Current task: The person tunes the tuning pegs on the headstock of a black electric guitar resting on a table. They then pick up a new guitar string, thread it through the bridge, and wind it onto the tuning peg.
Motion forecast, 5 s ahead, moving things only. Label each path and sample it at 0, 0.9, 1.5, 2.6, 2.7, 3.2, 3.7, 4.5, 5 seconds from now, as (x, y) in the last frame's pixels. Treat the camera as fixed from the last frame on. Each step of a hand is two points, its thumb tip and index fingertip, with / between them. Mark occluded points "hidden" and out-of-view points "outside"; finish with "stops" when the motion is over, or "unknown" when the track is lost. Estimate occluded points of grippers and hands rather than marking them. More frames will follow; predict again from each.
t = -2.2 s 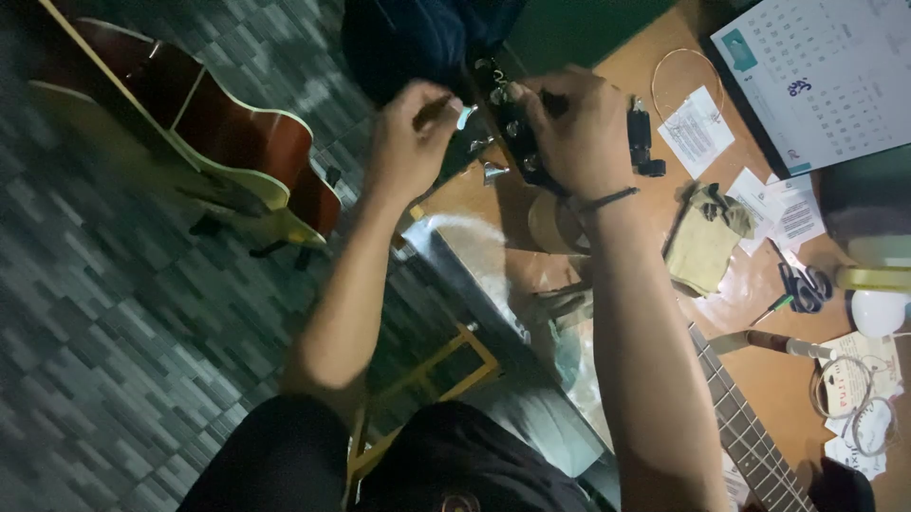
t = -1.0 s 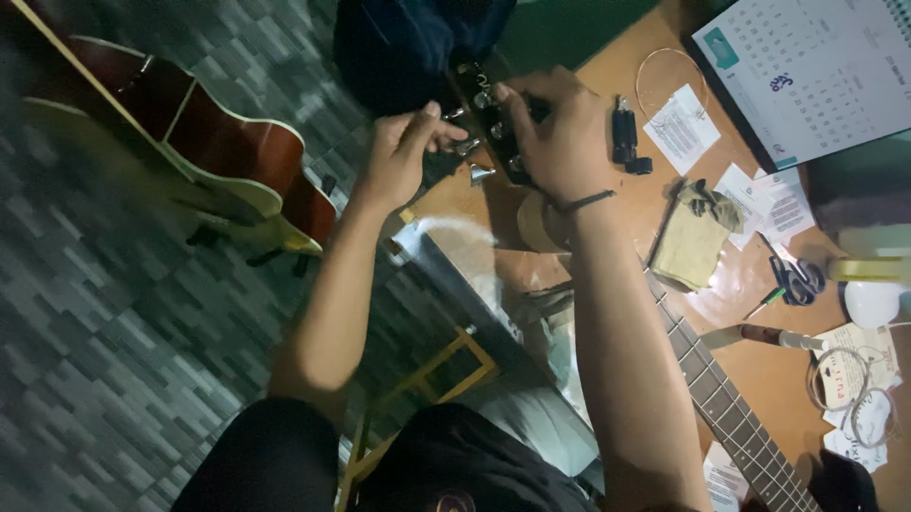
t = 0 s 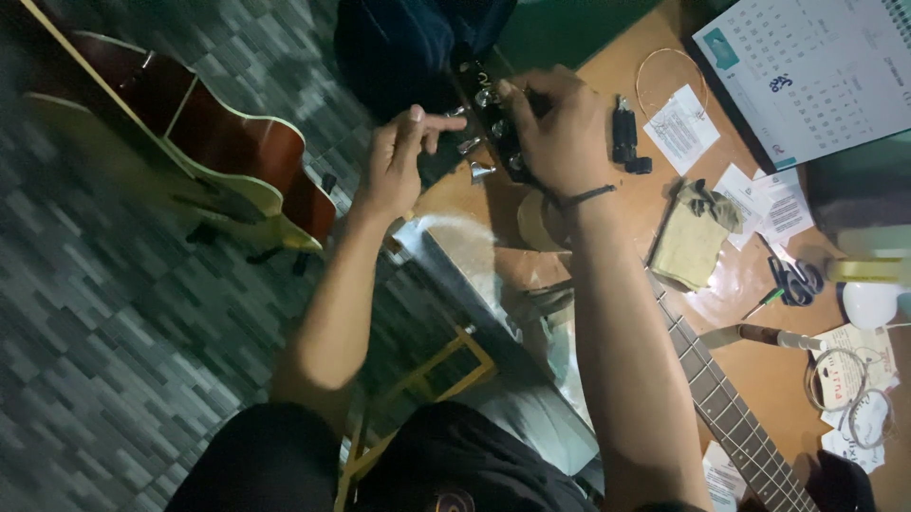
left hand: (411, 117)/(459, 122) (447, 134)/(454, 98) (483, 101)/(494, 81) (433, 122)/(445, 98) (441, 147)/(443, 100) (448, 127)/(446, 109) (448, 131)/(447, 112) (448, 120)/(447, 107) (437, 102)/(442, 142)
right hand: (507, 85)/(507, 90) (506, 85)/(501, 89) (506, 85)/(502, 76) (530, 124)/(497, 99) (529, 128)/(498, 97) (491, 167)/(499, 106) (488, 165)/(502, 114) (490, 166)/(497, 105) (487, 164)/(495, 100)

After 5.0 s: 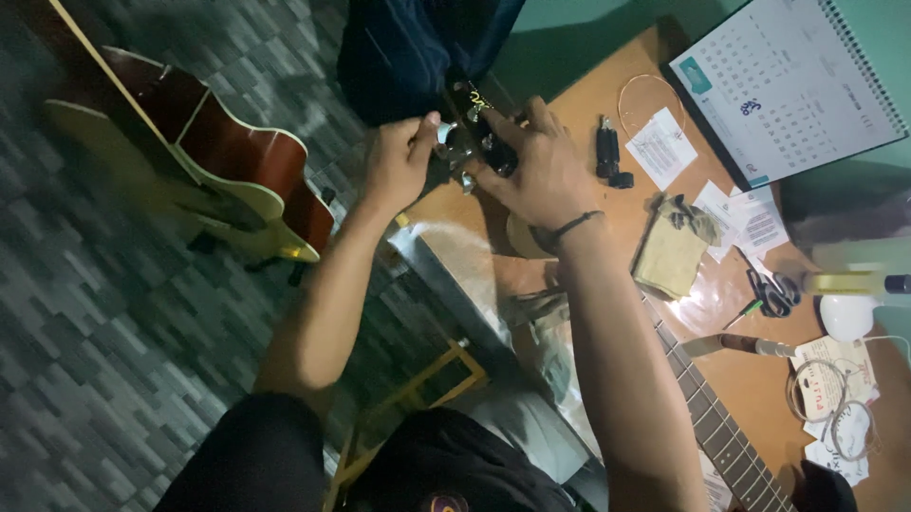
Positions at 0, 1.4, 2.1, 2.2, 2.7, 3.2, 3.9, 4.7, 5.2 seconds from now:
left hand: (431, 118)/(435, 155) (439, 117)/(437, 149) (436, 153)/(441, 114) (443, 135)/(440, 128) (445, 139)/(441, 124) (443, 137)/(442, 121) (447, 113)/(441, 156) (446, 128)/(431, 146) (441, 118)/(442, 153)

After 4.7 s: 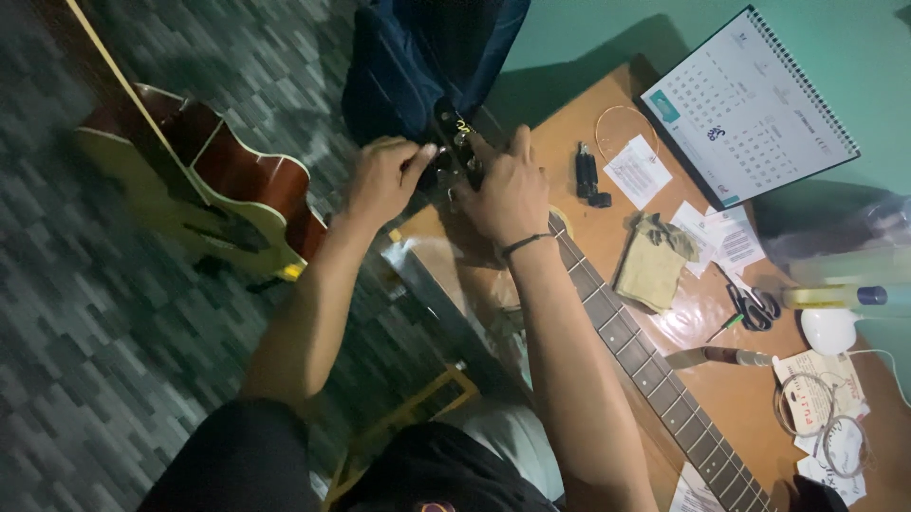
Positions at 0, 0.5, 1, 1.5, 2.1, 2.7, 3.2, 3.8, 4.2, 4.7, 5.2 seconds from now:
left hand: (433, 152)/(420, 169) (429, 144)/(431, 175) (421, 142)/(429, 170) (427, 146)/(426, 172) (430, 175)/(434, 145) (436, 157)/(431, 154) (453, 140)/(464, 127) (430, 170)/(433, 149) (424, 142)/(429, 165) (428, 140)/(428, 163) (425, 133)/(429, 173)

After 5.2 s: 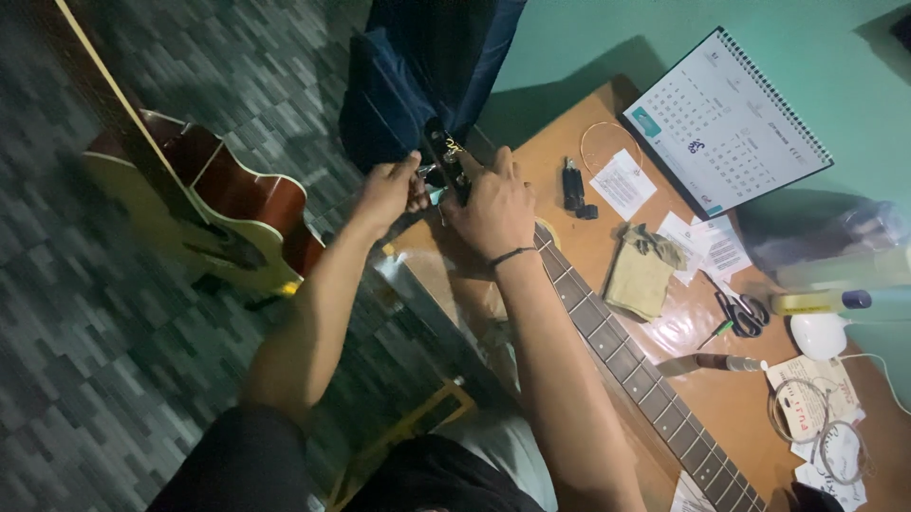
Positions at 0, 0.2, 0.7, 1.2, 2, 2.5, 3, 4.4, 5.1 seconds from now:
left hand: (416, 152)/(420, 190) (426, 187)/(419, 168) (428, 179)/(425, 169) (425, 174)/(418, 171) (423, 178)/(416, 166) (423, 179)/(417, 171) (432, 169)/(417, 182) (428, 180)/(421, 168) (426, 191)/(430, 167)

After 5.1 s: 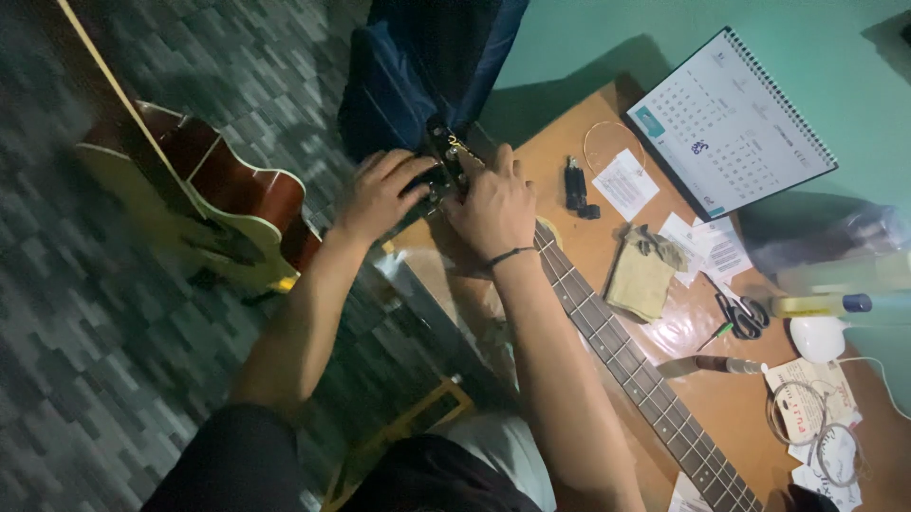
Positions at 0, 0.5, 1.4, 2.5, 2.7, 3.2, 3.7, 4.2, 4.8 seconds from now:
left hand: (429, 187)/(433, 163) (423, 154)/(423, 182) (421, 159)/(422, 193) (434, 170)/(408, 155) (418, 150)/(418, 184) (422, 153)/(418, 182) (422, 157)/(419, 174) (421, 148)/(416, 177) (421, 177)/(423, 160)

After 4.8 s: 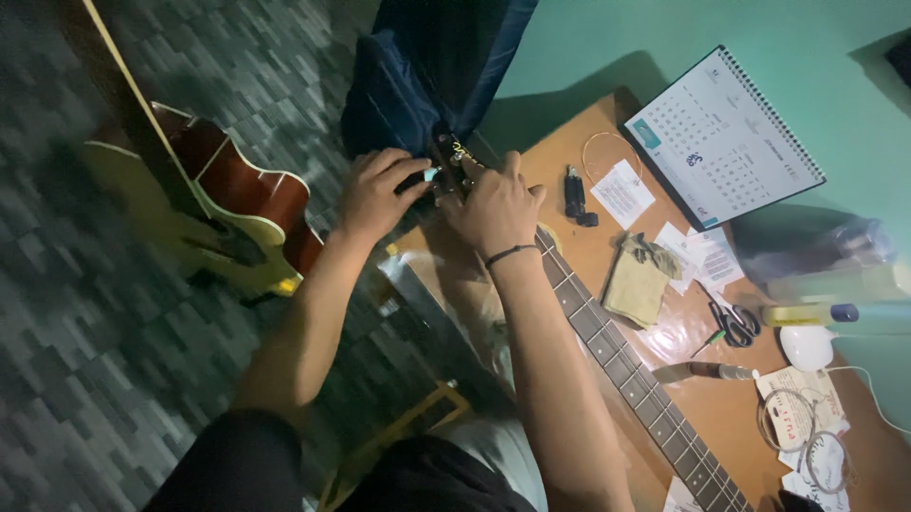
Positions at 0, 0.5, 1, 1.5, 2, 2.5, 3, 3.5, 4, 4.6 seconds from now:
left hand: (424, 183)/(428, 166) (430, 170)/(420, 183) (431, 170)/(425, 189) (433, 168)/(431, 187) (435, 176)/(438, 165) (439, 179)/(440, 157) (431, 180)/(423, 187) (427, 179)/(419, 172) (438, 182)/(421, 160) (435, 165)/(427, 189)
right hand: (454, 203)/(463, 166) (453, 202)/(462, 176) (451, 203)/(461, 175) (447, 198)/(474, 187) (451, 202)/(467, 179) (452, 207)/(473, 185) (453, 203)/(470, 182) (451, 198)/(479, 191) (467, 195)/(476, 192) (475, 211)/(481, 199)

